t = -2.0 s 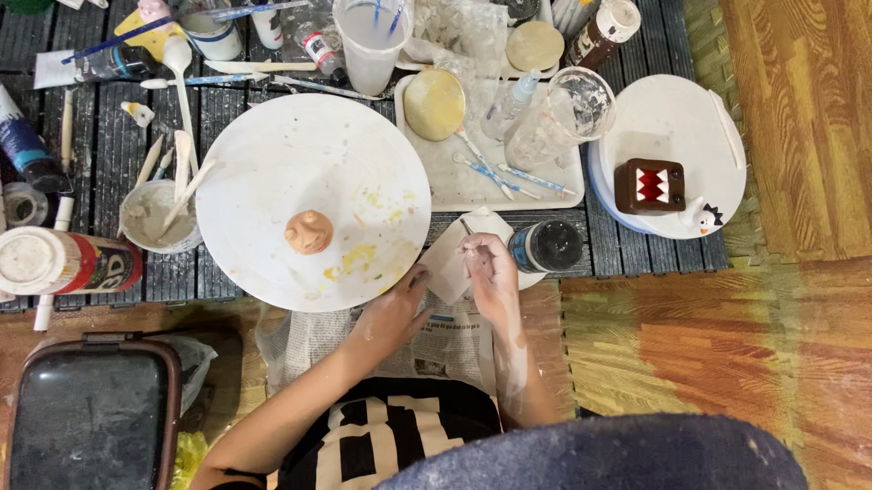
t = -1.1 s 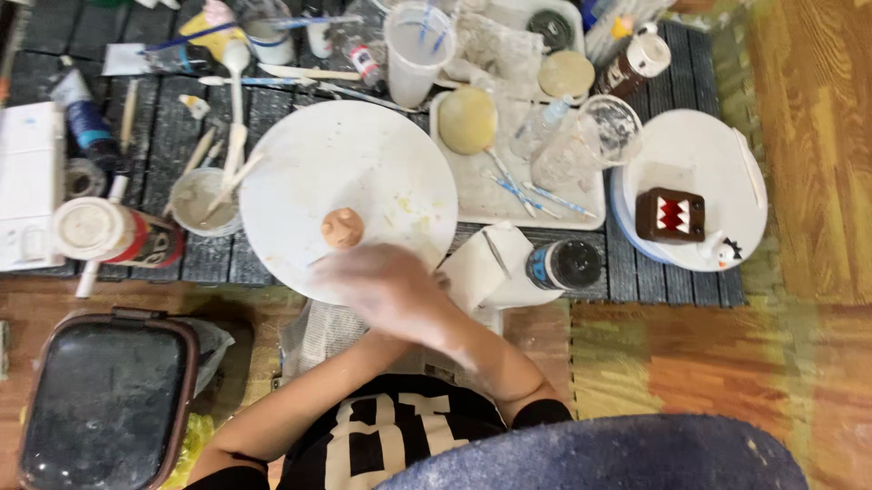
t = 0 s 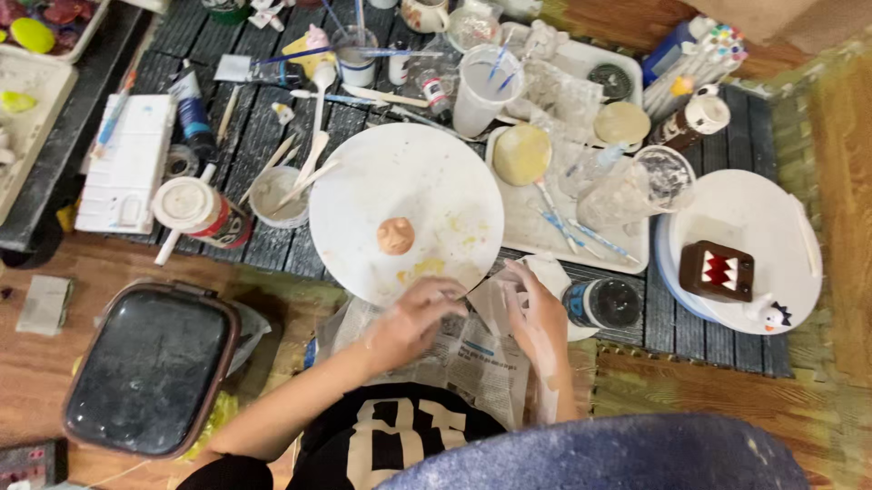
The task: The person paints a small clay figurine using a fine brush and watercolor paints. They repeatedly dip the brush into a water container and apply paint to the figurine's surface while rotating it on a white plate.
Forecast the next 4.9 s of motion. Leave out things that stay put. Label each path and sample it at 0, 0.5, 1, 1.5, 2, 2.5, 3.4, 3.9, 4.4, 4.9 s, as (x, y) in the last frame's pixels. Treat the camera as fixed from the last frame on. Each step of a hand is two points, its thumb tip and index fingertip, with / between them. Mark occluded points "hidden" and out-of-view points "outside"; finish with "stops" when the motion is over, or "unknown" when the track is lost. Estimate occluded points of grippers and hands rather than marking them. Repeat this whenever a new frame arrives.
white folding paint palette: (127, 163) (127, 163) (127, 163) (113, 167) (62, 67) outside (392, 184) (391, 158) (388, 160) (385, 154)
blue-and-white brush with orange tip: (116, 112) (116, 112) (116, 112) (116, 112) outside outside (147, 174) (115, 161) stops
folded white paper towel: (493, 297) (473, 296) stops
left hand: (435, 315)/(462, 312) (372, 295)/(394, 281) (93, 186)/(68, 167) (151, 171)/(50, 119) (131, 100)/outside outside (140, 192)/(132, 181) (85, 195)/(53, 176) (341, 201)/(345, 187) (342, 207)/(338, 179)
right hand: (507, 286)/(512, 260) (487, 260)/(491, 231) (242, 199)/(210, 165) (165, 111)/(149, 98) (83, 41)/(101, 62) outside (395, 145)/(402, 129) (414, 210)/(416, 157) (411, 203)/(412, 160) (409, 203)/(410, 164)

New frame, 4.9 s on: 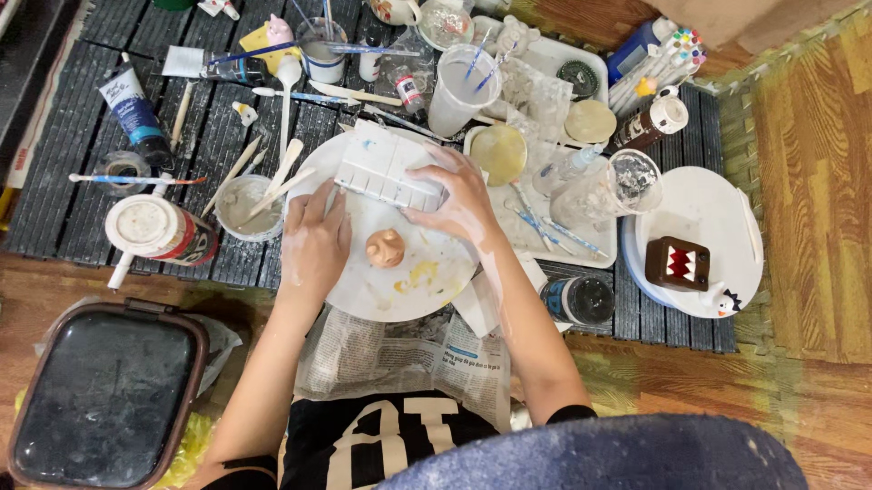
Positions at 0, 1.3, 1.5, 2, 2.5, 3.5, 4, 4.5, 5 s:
white folding paint palette: (390, 167) (420, 154) (421, 145) (416, 161) stops
long fine paintbrush: (375, 50) (375, 50) (375, 50) (375, 50) (350, 56) (367, 31) outside (371, 4) (385, 4)
left hand: (346, 220)/(341, 192) (342, 223)/(334, 192) (339, 224)/(332, 193) (290, 230)/(286, 218) (291, 240)/(282, 235) (286, 239)/(274, 231) (315, 273)/(306, 242) (319, 272)/(308, 241) (331, 274)/(321, 243)
right hand: (410, 214)/(412, 177) (455, 121)/(467, 125) (459, 99)/(467, 97) (426, 62)/(408, 50) (369, 63)/(365, 50) (381, 32)/(381, 13) outside outside outside

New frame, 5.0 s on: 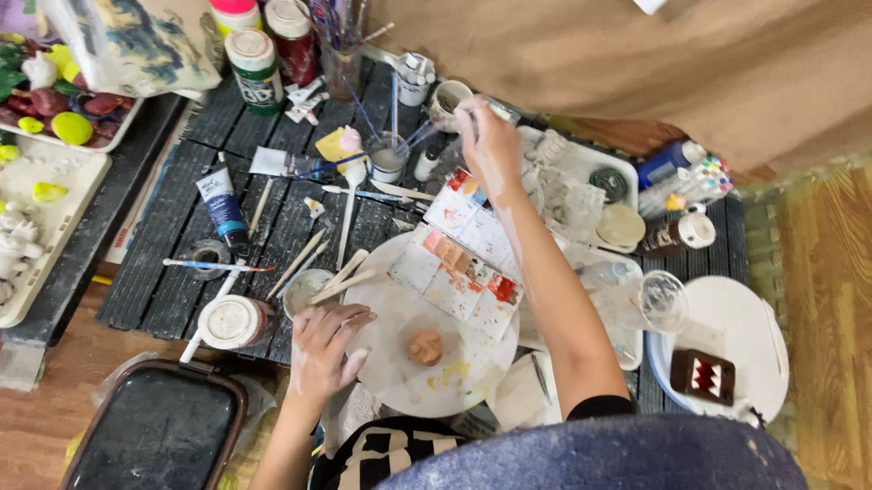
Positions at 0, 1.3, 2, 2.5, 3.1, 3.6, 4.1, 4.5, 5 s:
long fine paintbrush: (443, 122) (582, 410) (577, 406) (529, 300) (521, 264) (516, 258) (518, 242) (527, 242) (520, 248)
folded white paper towel: (519, 392) (547, 379) (505, 374) stops
left hand: (374, 347)/(369, 317) (499, 431)/(501, 403) (497, 438)/(503, 414) (388, 319)/(390, 311) (395, 318)/(393, 298) stops
right hand: (458, 109)/(462, 106) (578, 408)/(576, 400) (565, 401)/(567, 394) (540, 301)/(538, 296) (503, 253)/(499, 252) (500, 251)/(498, 247) (489, 233)/(495, 232) (525, 230)/(511, 231) (535, 235)/(519, 240)

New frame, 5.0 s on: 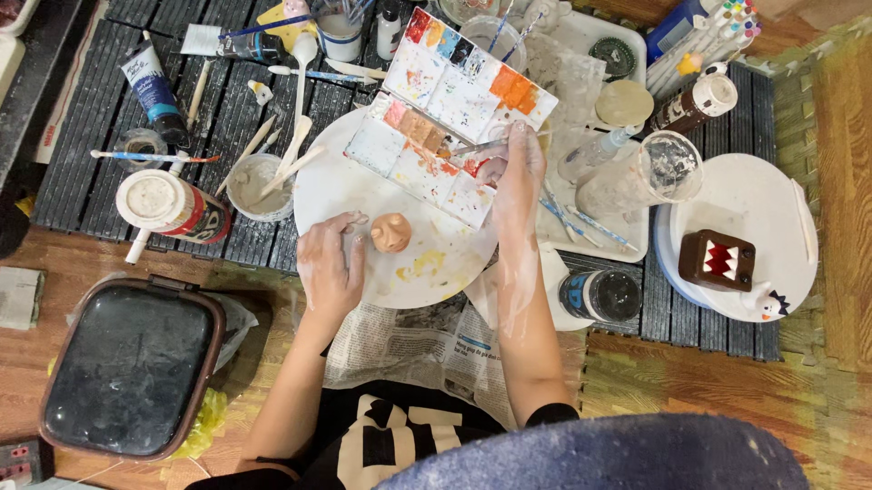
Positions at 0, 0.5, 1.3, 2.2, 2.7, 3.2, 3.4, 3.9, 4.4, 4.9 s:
long fine paintbrush: (497, 144) (494, 174) (527, 135) (486, 140) (499, 151) (489, 268) (483, 270) (500, 286) (489, 293) (494, 290)
right hand: (521, 128)/(501, 136) (466, 173)/(469, 169) (492, 132)/(489, 129) (454, 135)/(457, 130) (463, 141)/(468, 135) (465, 261)/(466, 256) (461, 261)/(462, 257) (455, 268)/(456, 265) (437, 267)/(444, 263) (447, 266)/(453, 262)

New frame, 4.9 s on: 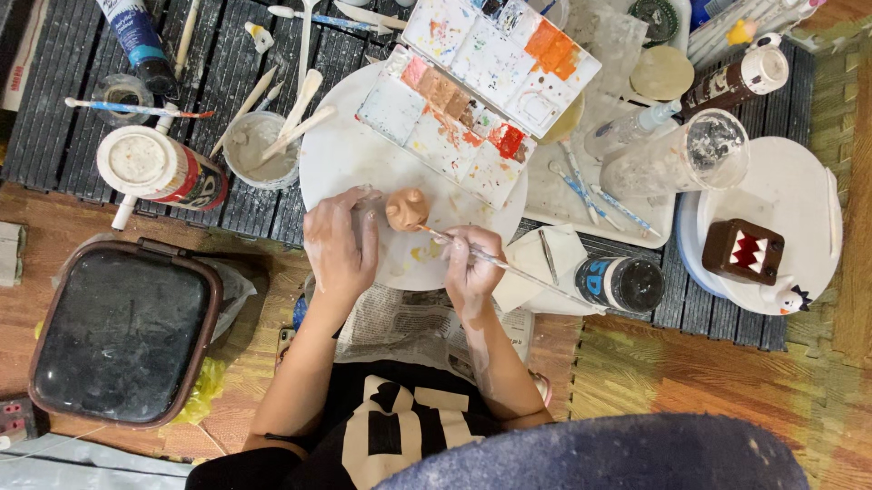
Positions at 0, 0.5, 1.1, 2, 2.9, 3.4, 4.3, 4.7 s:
long fine paintbrush: (507, 268) (511, 268) (512, 266) (516, 284) (503, 279) (513, 277) (523, 254) (526, 258)
right hand: (458, 240)/(466, 235) (457, 240)/(462, 233) (463, 244)/(467, 235) (467, 261)/(472, 250) (451, 251)/(457, 241) (463, 247)/(469, 236) (474, 229)/(472, 225) (483, 231)/(482, 226)

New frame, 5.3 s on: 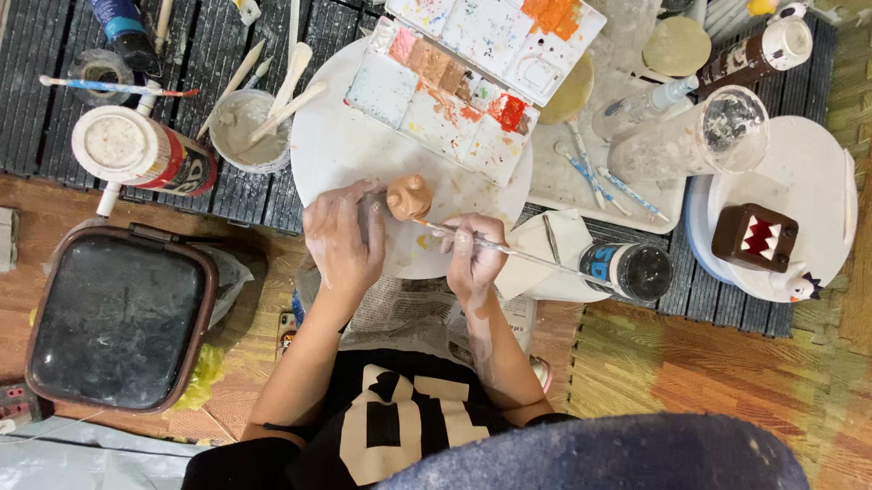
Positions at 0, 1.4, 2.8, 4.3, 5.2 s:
white folding paint palette: (474, 65) (474, 65) (474, 65) (474, 65) (475, 89)
long fine paintbrush: (510, 250) (528, 244) (531, 277) (543, 254) (485, 285)
left hand: (375, 206)/(372, 185) (376, 207)/(375, 186) (403, 227)/(390, 184) (394, 225)/(387, 184) (397, 227)/(380, 178)
right hand: (462, 234)/(465, 223) (476, 216)/(475, 212) (482, 246)/(490, 233) (493, 217)/(496, 213) (441, 255)/(453, 247)

